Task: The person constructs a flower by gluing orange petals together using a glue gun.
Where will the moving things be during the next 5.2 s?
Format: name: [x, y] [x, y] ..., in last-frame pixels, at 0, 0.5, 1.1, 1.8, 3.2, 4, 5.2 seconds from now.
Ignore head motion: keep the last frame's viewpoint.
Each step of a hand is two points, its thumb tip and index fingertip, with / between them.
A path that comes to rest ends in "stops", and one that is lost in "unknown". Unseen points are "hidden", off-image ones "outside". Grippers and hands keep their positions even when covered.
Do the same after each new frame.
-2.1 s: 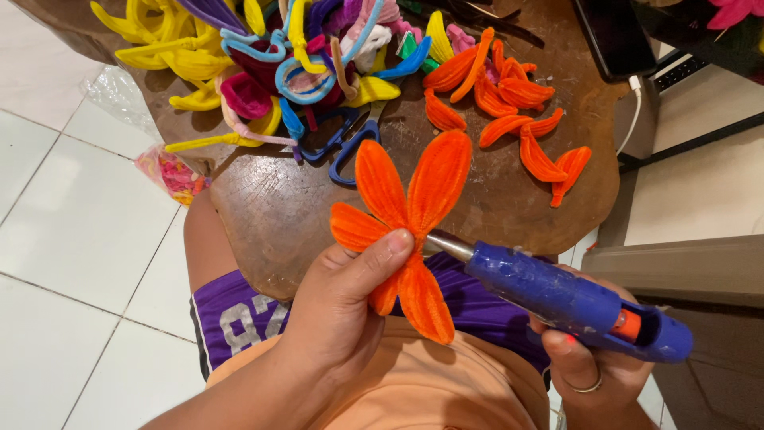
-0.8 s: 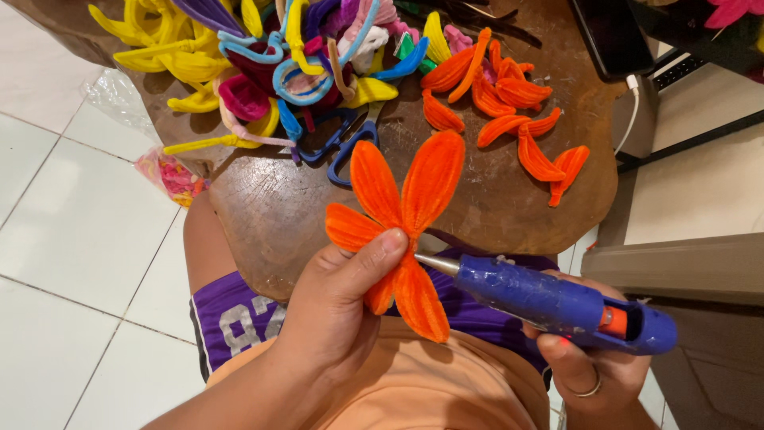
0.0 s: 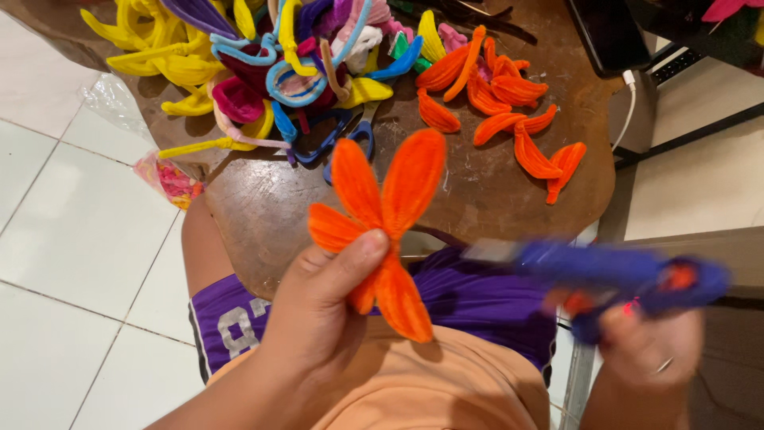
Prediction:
orange pipe-cleaner flower: [384, 233] [371, 233] [342, 233] [343, 210] [395, 232] stops
blue hot glue gun: [603, 275] [619, 100] [609, 105] stops
orange pipe-cleaner petal: [436, 113] [436, 113] [436, 113] [448, 191] [452, 237] stops
left hand: [375, 243]/[377, 256] [365, 242]/[370, 251] [340, 245]/[351, 243] [340, 220]/[345, 227] [395, 239]/[413, 251] [398, 242]/[410, 244] [399, 242]/[404, 241]
right hand: [613, 301]/[589, 274] [635, 97]/[654, 94] [642, 91]/[669, 82] [457, 199]/[455, 181] [464, 238]/[455, 231] [467, 236]/[456, 231] [461, 238]/[452, 228]

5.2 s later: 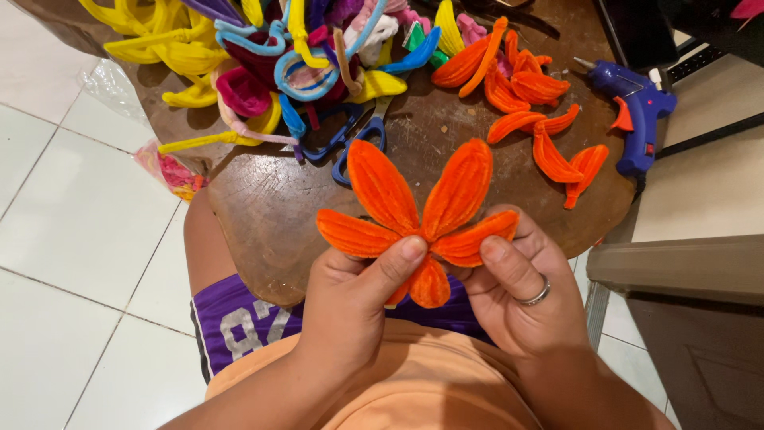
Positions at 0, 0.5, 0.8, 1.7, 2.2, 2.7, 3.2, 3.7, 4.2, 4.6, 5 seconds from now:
orange pipe-cleaner flower: [419, 236] [415, 238] [417, 242] [415, 238] [402, 228] [409, 240] [414, 245] [418, 244] stops
left hand: [417, 244]/[422, 244] [412, 245]/[421, 250] [414, 249]/[421, 254] [414, 246]/[424, 243] [401, 236]/[407, 233] [407, 244]/[410, 250] [411, 251]/[410, 263] [415, 250]/[421, 251] stops
right hand: [486, 243]/[476, 232] [480, 252]/[471, 237] [466, 262]/[476, 227] [478, 240]/[475, 207] [458, 244]/[457, 216] [446, 256]/[435, 244] [445, 261]/[441, 244] [449, 260]/[443, 244] [450, 257]/[445, 240] stops

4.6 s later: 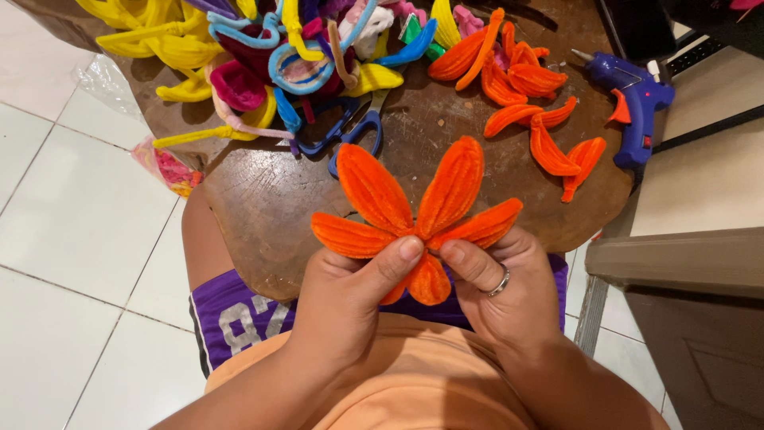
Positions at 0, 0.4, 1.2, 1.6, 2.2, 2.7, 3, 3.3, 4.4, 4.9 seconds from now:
orange pipe-cleaner flower: [417, 235] [418, 235] [422, 239] [423, 239] [423, 236] [427, 238] [430, 238] [431, 239] [451, 239] [442, 231]
orange pipe-cleaner petal: [479, 228] [478, 225] [483, 227] [478, 225] [480, 222] [492, 227] [495, 229] [496, 229] [519, 222] [506, 217]
left hand: [413, 245]/[416, 251] [417, 245]/[420, 248] [419, 252]/[422, 258] [419, 251]/[420, 259] [418, 245]/[419, 253] [422, 251]/[417, 265] [426, 252]/[422, 261] [428, 255]/[424, 259] [443, 257]/[440, 252] [437, 247]/[434, 254]
right hand: [448, 248]/[446, 229] [447, 250]/[446, 232] [444, 257]/[447, 237] [441, 255]/[437, 241] [433, 251]/[432, 237] [435, 247]/[430, 243] [439, 247]/[436, 242] [440, 247]/[437, 245] [465, 246]/[464, 233] [456, 246]/[454, 234]

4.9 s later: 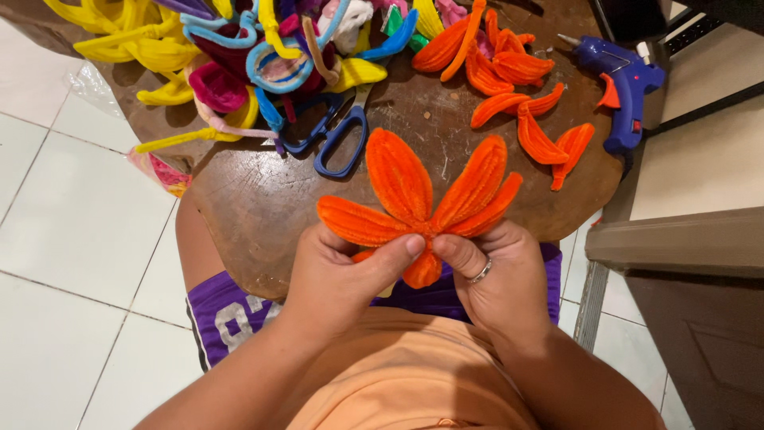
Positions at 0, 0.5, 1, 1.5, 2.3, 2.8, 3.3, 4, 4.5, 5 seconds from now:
orange pipe-cleaner flower: [424, 226] [420, 223] [418, 224] [428, 235] [418, 222] [408, 218] [412, 220] [418, 242] [407, 219] [387, 204]
orange pipe-cleaner petal: [487, 209] [478, 211] [475, 207] [495, 226] [480, 207] [466, 206] [468, 205] [477, 212] [464, 194] [443, 172]
left hand: [417, 242]/[416, 249] [411, 236]/[411, 245] [410, 240]/[404, 254] [418, 250]/[417, 250] [409, 240]/[411, 241] [398, 237]/[394, 210] [408, 233]/[401, 206] [416, 260]/[416, 231] [396, 233]/[401, 233] [375, 217]/[362, 254]
right hand: [438, 240]/[436, 228] [433, 240]/[430, 227] [431, 237]/[427, 224] [437, 243]/[437, 236] [432, 233]/[430, 211] [416, 230]/[431, 189] [417, 230]/[444, 180] [432, 250]/[439, 175] [438, 252]/[456, 176] [504, 235]/[489, 234]

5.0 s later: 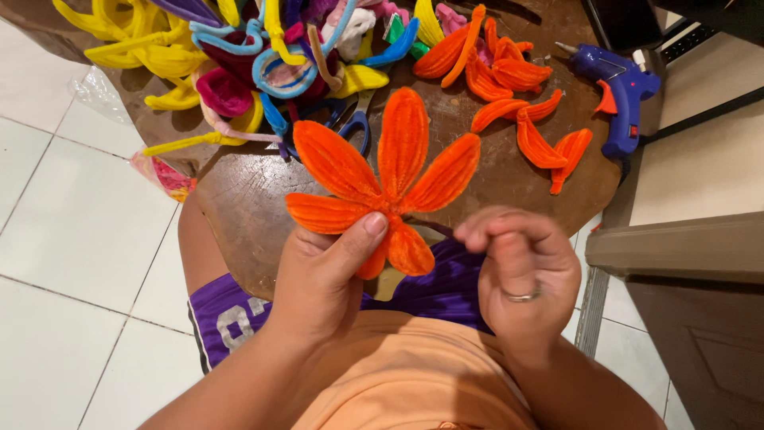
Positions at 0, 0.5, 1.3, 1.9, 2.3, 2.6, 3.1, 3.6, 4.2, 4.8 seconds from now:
orange pipe-cleaner flower: [389, 205] [395, 213] [401, 224] [404, 214] [406, 223] [412, 236] [401, 234] [409, 252] [408, 248] [385, 237]
orange pipe-cleaner petal: [444, 174] [451, 187] [463, 205] [460, 178] [464, 202] [469, 219] [444, 244] [450, 262] [444, 264] [447, 238]
left hand: [378, 218]/[365, 254] [384, 226]/[377, 243] [391, 235]/[394, 228] [400, 233]/[400, 228] [404, 242]/[395, 257] [410, 251]/[402, 263] [399, 247]/[407, 244] [400, 268]/[410, 269] [403, 268]/[414, 272] [366, 252]/[367, 264]
right hand: [504, 235]/[489, 234] [437, 263]/[446, 214] [449, 235]/[450, 215] [440, 251]/[443, 211] [511, 217]/[499, 152] [470, 231]/[467, 188] [445, 252]/[442, 213] [442, 274]/[425, 251] [439, 267]/[417, 260] [671, 135]/[677, 121]

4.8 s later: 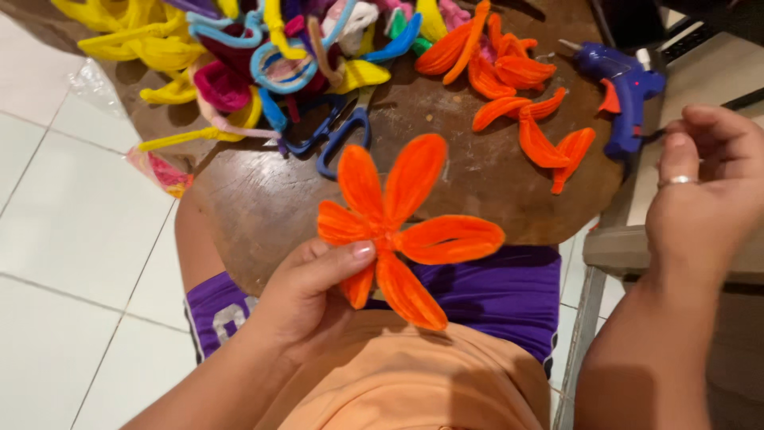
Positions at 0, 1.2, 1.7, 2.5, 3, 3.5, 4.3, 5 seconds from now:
orange pipe-cleaner flower: [387, 236] [384, 217] [396, 214] [396, 217] stops
blue hot glue gun: [625, 85] [628, 283] [568, 274] [553, 304] [556, 308] [570, 311] [554, 315] [559, 318]
orange pipe-cleaner petal: [450, 239] [461, 208] [480, 201] stops
left hand: [368, 252]/[369, 265] [363, 230]/[394, 227] [373, 230]/[408, 223] [378, 234]/[413, 224] stops
right hand: [678, 135]/[685, 122] [627, 274]/[608, 281] [543, 288]/[572, 249] [562, 322]/[594, 275] [564, 325]/[598, 277] [606, 299]/[580, 282] [576, 348]/[586, 285] [577, 339]/[597, 279]

